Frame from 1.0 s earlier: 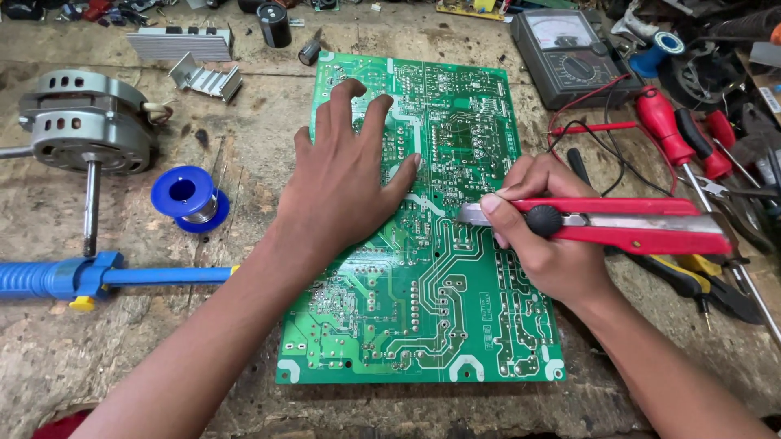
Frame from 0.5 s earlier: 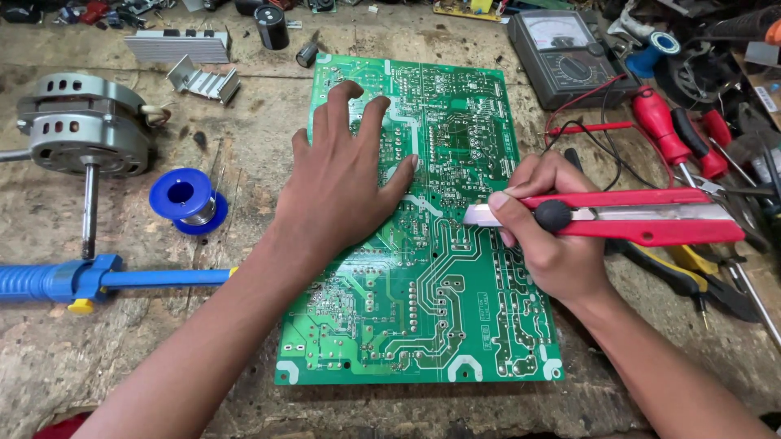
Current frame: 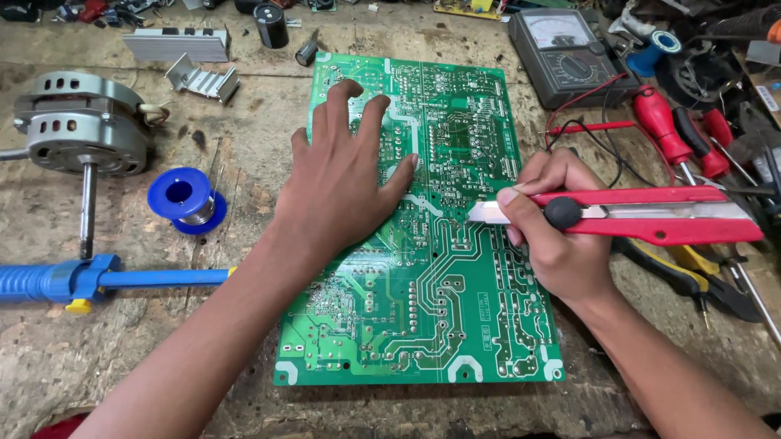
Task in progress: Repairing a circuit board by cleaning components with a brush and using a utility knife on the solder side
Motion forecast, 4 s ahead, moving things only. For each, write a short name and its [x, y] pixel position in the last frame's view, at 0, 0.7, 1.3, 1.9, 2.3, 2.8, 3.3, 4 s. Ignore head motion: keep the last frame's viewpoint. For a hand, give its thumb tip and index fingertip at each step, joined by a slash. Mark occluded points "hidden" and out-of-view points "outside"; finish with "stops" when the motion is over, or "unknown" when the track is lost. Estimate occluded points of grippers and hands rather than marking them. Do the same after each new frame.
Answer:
red utility knife: [616, 213] [606, 220] [599, 218] [588, 229] [592, 224] [604, 218] [605, 215] [613, 202]
right hand: [505, 190]/[539, 204] [496, 196]/[526, 206] [487, 202]/[518, 210] [484, 207]/[506, 214] [485, 203]/[511, 212] [495, 198]/[522, 207] [497, 194]/[525, 206] [504, 191]/[540, 202]

